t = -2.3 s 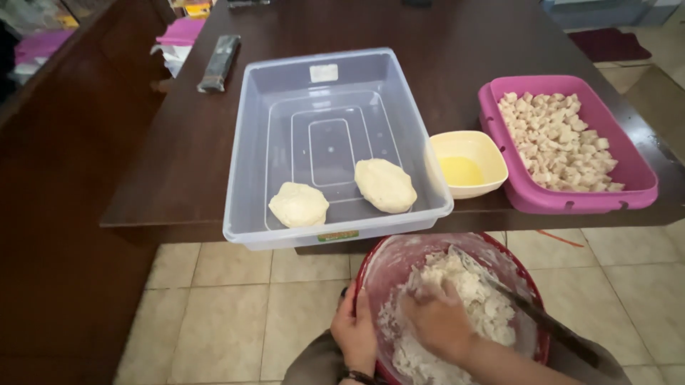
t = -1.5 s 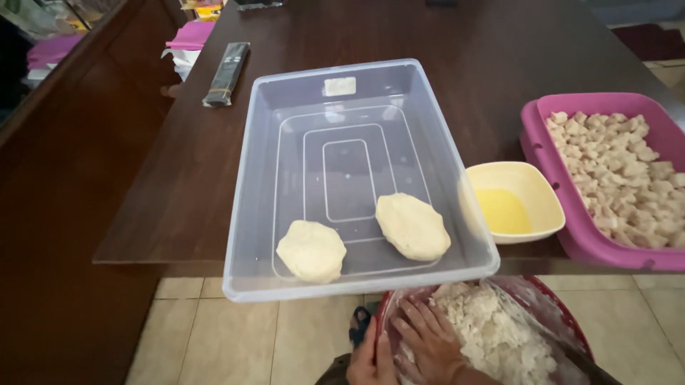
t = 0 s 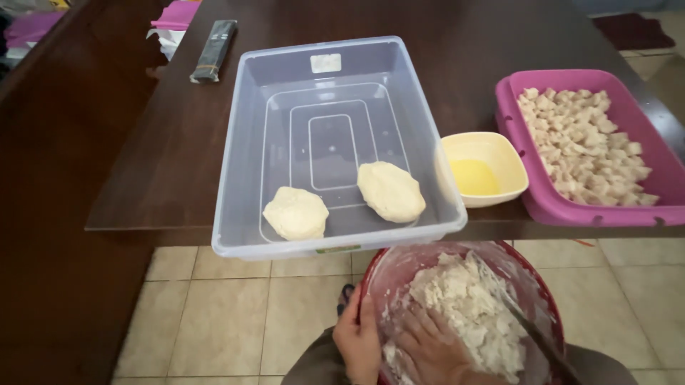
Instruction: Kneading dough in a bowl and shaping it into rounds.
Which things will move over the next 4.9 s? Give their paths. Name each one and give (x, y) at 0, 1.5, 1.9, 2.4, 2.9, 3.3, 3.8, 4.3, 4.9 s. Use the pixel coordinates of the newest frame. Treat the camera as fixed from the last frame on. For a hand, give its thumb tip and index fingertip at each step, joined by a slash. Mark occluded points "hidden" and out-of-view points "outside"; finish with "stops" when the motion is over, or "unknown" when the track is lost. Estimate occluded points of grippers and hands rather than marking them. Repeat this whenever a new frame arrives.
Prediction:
crumbly white dough mixture: (462, 314) (457, 317) (457, 318) (458, 319) (447, 323) (451, 324) (451, 318) (449, 326) (452, 319)
right hand: (401, 357)/(394, 326) (390, 331)/(406, 316) outside/(408, 352) (421, 351)/(401, 323) (440, 341)/(453, 308) outside/(451, 358) (420, 340)/(422, 334) (392, 284)/(398, 276) (421, 350)/(431, 354)

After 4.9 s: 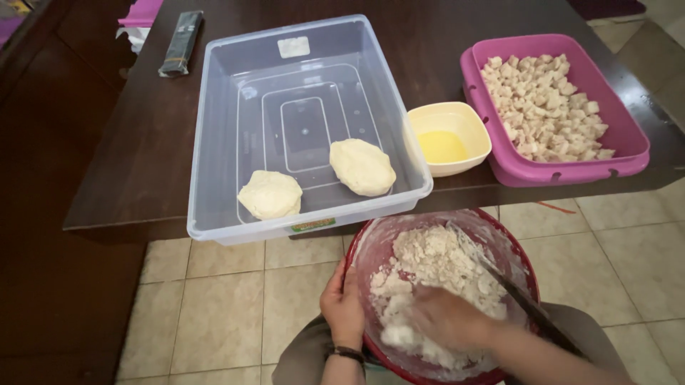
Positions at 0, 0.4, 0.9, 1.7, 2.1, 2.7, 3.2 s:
crumbly white dough mixture: (437, 287) (434, 286) (437, 279) (440, 280) (438, 273) (443, 276) (463, 275)
white lump of dough: hidden hidden hidden hidden hidden (375, 278) (412, 278)
left hand: (352, 271)/(346, 258) (352, 270)/(345, 257) (352, 268)/(348, 256) (352, 271)/(347, 258) (354, 269)/(349, 257) (379, 290)/(355, 269) (385, 283)/(367, 268)
right hand: (409, 318)/(419, 322) (422, 338)/(426, 323) (406, 299)/(405, 288) (414, 313)/(413, 302) (391, 287)/(392, 276) (388, 330)/(369, 278) (402, 305)/(405, 255)

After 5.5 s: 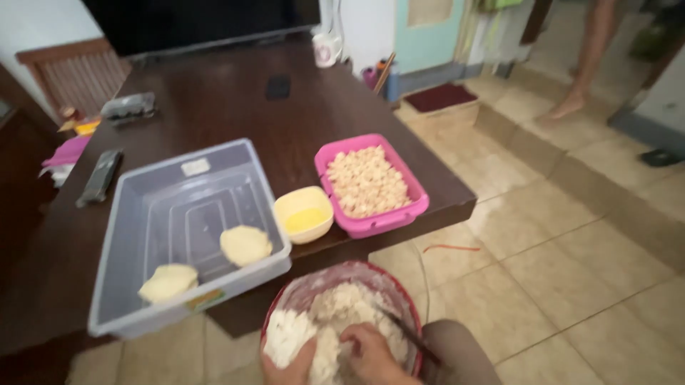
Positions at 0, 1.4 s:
crumbly white dough mixture: (351, 317) (369, 338)
left hand: (318, 377)/(299, 351) (314, 349)/(273, 328)

